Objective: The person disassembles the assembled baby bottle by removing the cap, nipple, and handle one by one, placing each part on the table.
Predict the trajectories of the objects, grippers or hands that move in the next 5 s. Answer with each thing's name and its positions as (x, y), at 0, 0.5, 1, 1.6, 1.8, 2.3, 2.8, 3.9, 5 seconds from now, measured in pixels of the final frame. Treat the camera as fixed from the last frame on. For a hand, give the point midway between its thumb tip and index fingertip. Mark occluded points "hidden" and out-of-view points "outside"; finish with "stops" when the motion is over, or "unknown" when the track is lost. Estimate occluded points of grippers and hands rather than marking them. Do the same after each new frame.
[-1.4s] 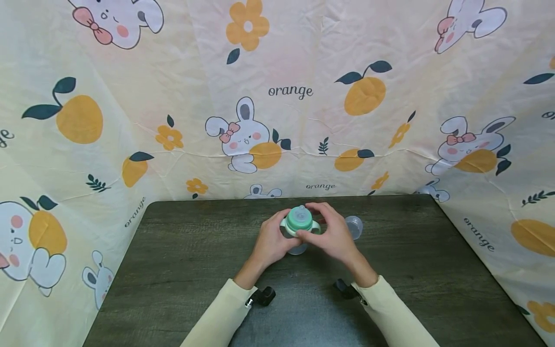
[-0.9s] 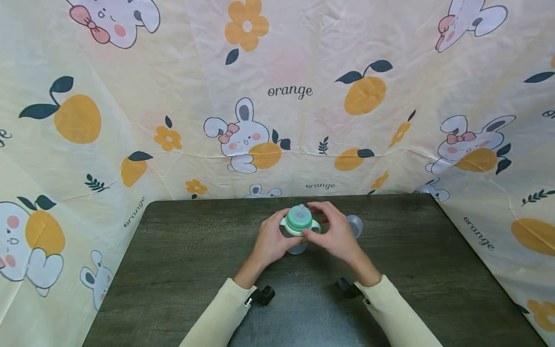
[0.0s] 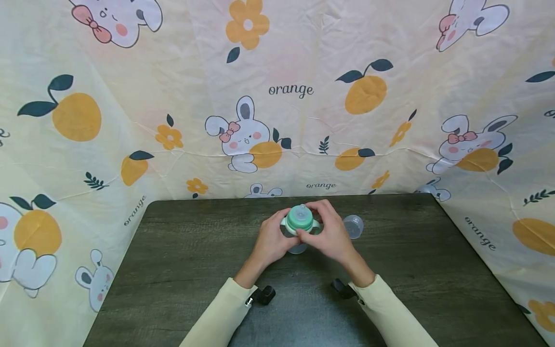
green nipple ring with straw: (300, 216) (301, 217) (301, 217) (301, 216) (301, 217) (301, 216) (300, 214) (302, 210) (304, 205)
right hand: (300, 220) (298, 221) (298, 219) (298, 220) (298, 220) (298, 218) (297, 217) (299, 213) (302, 206)

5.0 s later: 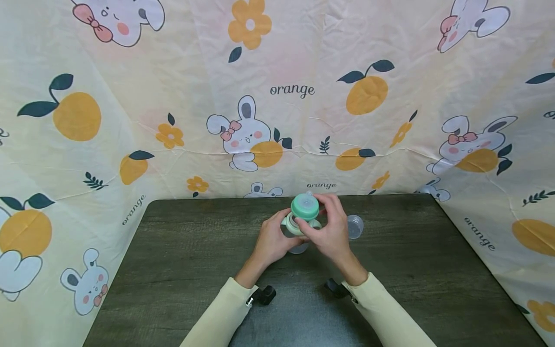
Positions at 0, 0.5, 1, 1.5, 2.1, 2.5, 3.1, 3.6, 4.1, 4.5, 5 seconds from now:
green nipple ring with straw: (305, 205) (305, 202) (306, 199) (307, 194) (306, 192) (306, 190) (306, 188) (307, 185) (308, 182) (309, 179) (317, 176)
right hand: (303, 207) (303, 204) (304, 200) (305, 196) (305, 193) (304, 191) (304, 189) (305, 186) (305, 183) (308, 180) (315, 175)

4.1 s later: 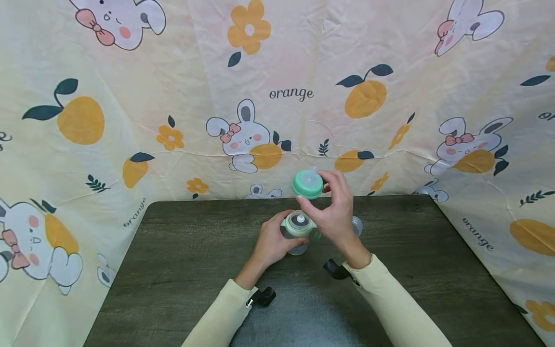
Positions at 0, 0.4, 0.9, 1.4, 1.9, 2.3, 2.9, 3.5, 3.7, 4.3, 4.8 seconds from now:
green nipple ring with straw: (308, 183) (309, 180) (317, 177) (326, 173) (331, 175) (332, 182) (334, 190) (332, 194) (331, 193) (327, 192) (327, 200)
right hand: (305, 184) (308, 181) (315, 177) (323, 173) (327, 176) (330, 183) (332, 190) (330, 194) (329, 194) (325, 194) (326, 201)

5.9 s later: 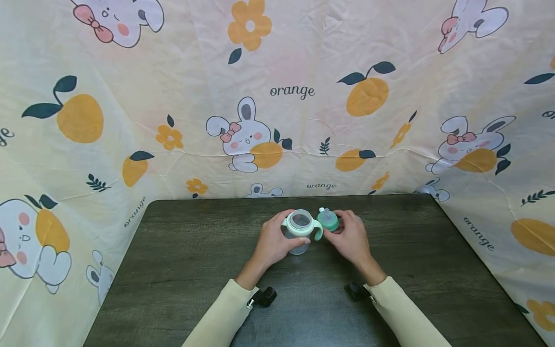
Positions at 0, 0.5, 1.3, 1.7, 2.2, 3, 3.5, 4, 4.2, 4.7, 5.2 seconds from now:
green nipple ring with straw: (328, 221) (328, 229) (326, 230) (328, 229) (327, 229) (326, 230) stops
right hand: (327, 221) (326, 229) (324, 231) (326, 229) (325, 231) (324, 230) (325, 227) (323, 221) (318, 227) stops

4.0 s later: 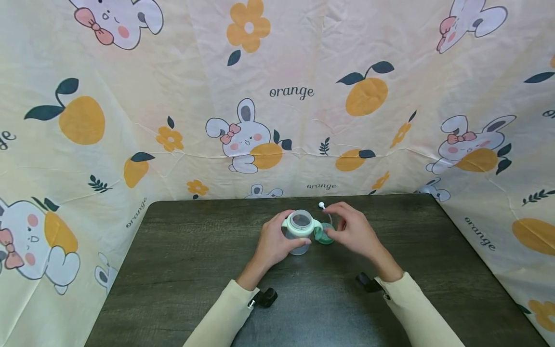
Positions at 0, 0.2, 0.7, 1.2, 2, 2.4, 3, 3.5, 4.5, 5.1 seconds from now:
pale green bottle handle ring: (301, 225) (301, 225) (301, 225) (301, 225) (301, 226) (301, 225) (301, 221) (301, 220) (308, 208) (317, 203)
right hand: (323, 222) (318, 227) (318, 227) (317, 229) (317, 232) (318, 230) (319, 228) (319, 226) (324, 221) (331, 221)

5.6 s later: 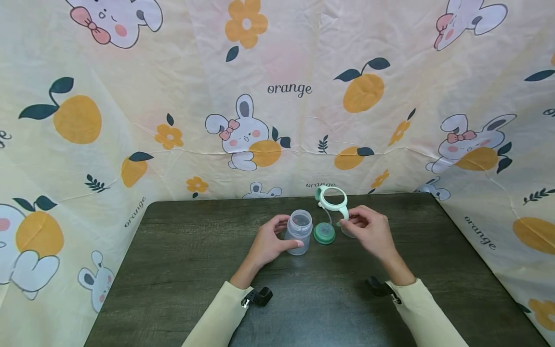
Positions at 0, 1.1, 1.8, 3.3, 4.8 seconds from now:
pale green bottle handle ring: (333, 200) (370, 203) (380, 212) (379, 224) (377, 226)
right hand: (342, 220) (373, 225) (386, 233) (391, 244) (384, 234)

